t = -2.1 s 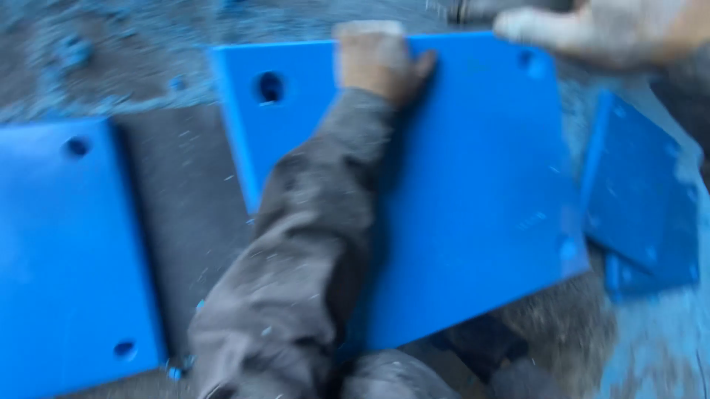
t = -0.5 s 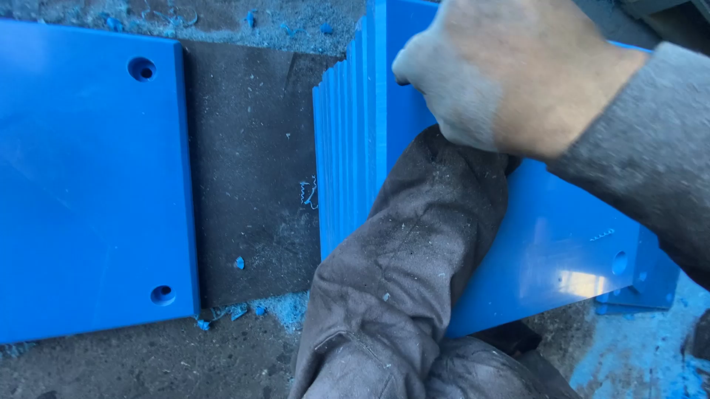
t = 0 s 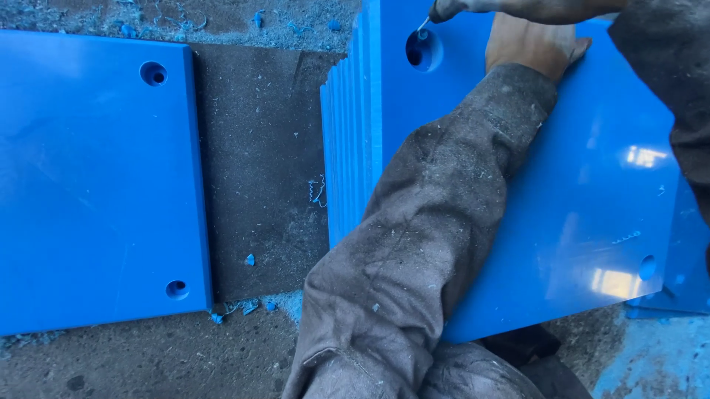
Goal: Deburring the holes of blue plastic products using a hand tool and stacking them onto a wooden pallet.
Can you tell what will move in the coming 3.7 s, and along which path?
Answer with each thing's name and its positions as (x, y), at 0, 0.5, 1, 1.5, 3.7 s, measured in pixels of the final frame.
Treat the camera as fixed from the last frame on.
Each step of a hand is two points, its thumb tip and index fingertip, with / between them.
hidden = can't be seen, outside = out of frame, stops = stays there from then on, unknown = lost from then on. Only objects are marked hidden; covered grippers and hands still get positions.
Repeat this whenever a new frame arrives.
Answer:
hand deburring tool: (495, 150) (573, 231) (648, 307) (538, 387) outside
left hand: (585, 40)/(553, 32) (567, 50)/(562, 19) (444, 100)/(436, 81) (406, 153)/(393, 145) (445, 276)/(440, 236)

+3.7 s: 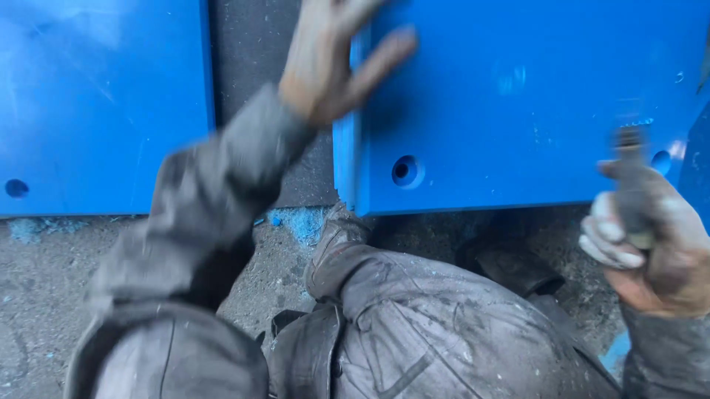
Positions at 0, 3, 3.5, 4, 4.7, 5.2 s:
hand deburring tool: (633, 188) (245, 160) (254, 239) (513, 231) outside outside
blue plastic plate with four holes: (100, 100) (204, 264) (199, 328) (133, 221) (478, 49) (507, 31)
right hand: (652, 181)/(606, 167) (243, 188)/(269, 163) (272, 269)/(241, 230) (471, 284)/(513, 186) outside outside

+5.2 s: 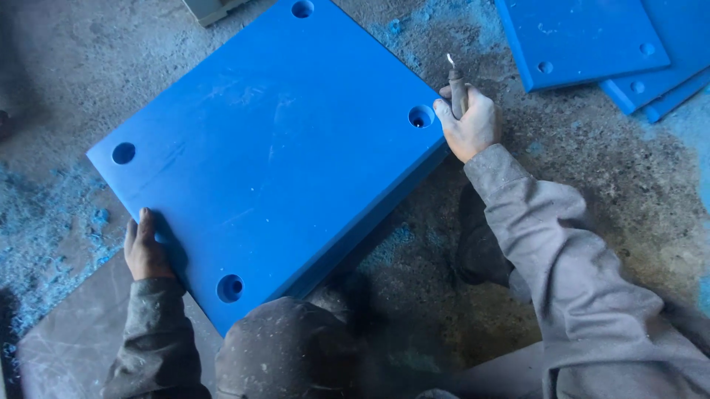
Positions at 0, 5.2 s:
left hand: (143, 215)/(138, 209) (100, 121)/(100, 118)
right hand: (438, 104)/(447, 96) outside

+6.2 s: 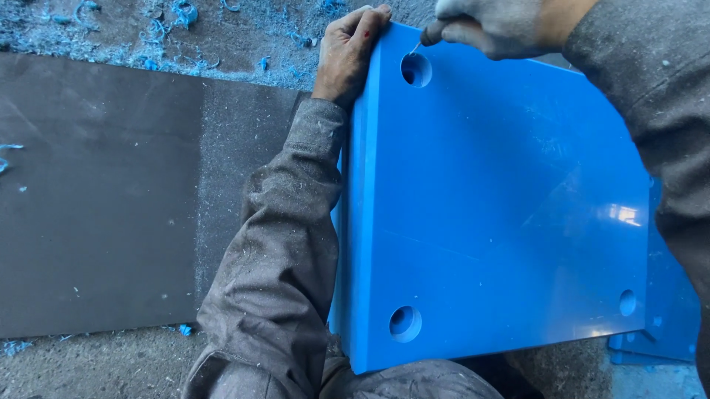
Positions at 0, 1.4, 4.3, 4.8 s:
hand deburring tool: (446, 29) (459, 41) (438, 371) (531, 309)
left hand: (380, 15)/(389, 23) (352, 15)/(359, 48) (356, 137)/(355, 137) unknown
right hand: (436, 37)/(426, 34) (480, 53)/(482, 63) outside/(430, 354) (515, 321)/(524, 295)

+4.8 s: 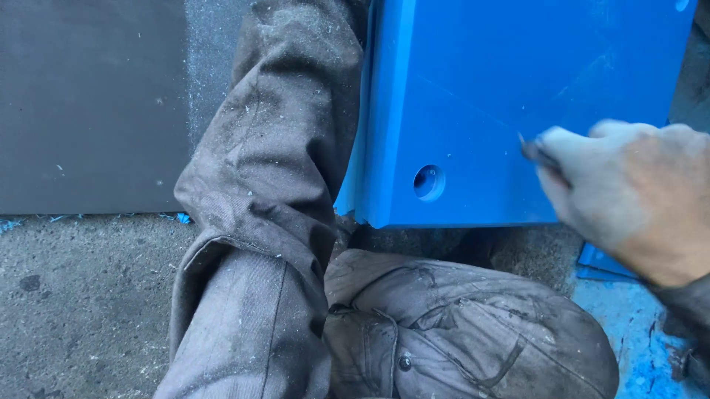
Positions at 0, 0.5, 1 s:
hand deburring tool: (546, 158) (487, 206) (676, 254)
right hand: (528, 168)/(538, 150) (487, 231)/(484, 188) (641, 267)/(682, 215)

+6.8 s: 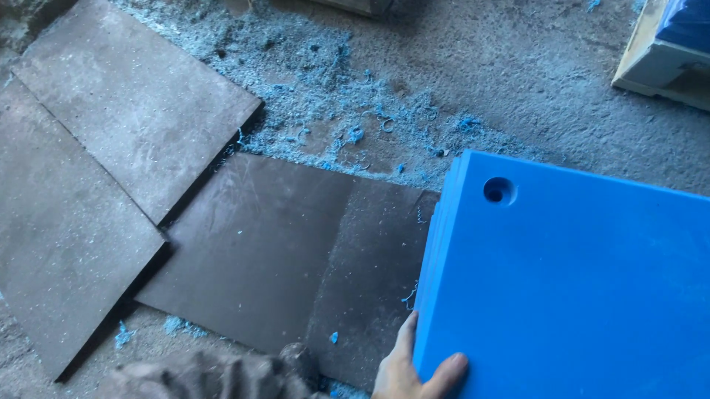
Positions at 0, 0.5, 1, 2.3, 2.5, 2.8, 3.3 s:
blue plastic plate with four holes: (577, 299) (644, 368) (662, 348) (528, 360) (552, 356) (535, 354) (551, 358)
left hand: (456, 349)/(411, 308) (463, 358)/(423, 306) (457, 347)/(425, 307) (351, 345)/(339, 370) (372, 327)/(348, 342) (412, 273)/(389, 300) (428, 276)/(400, 306)

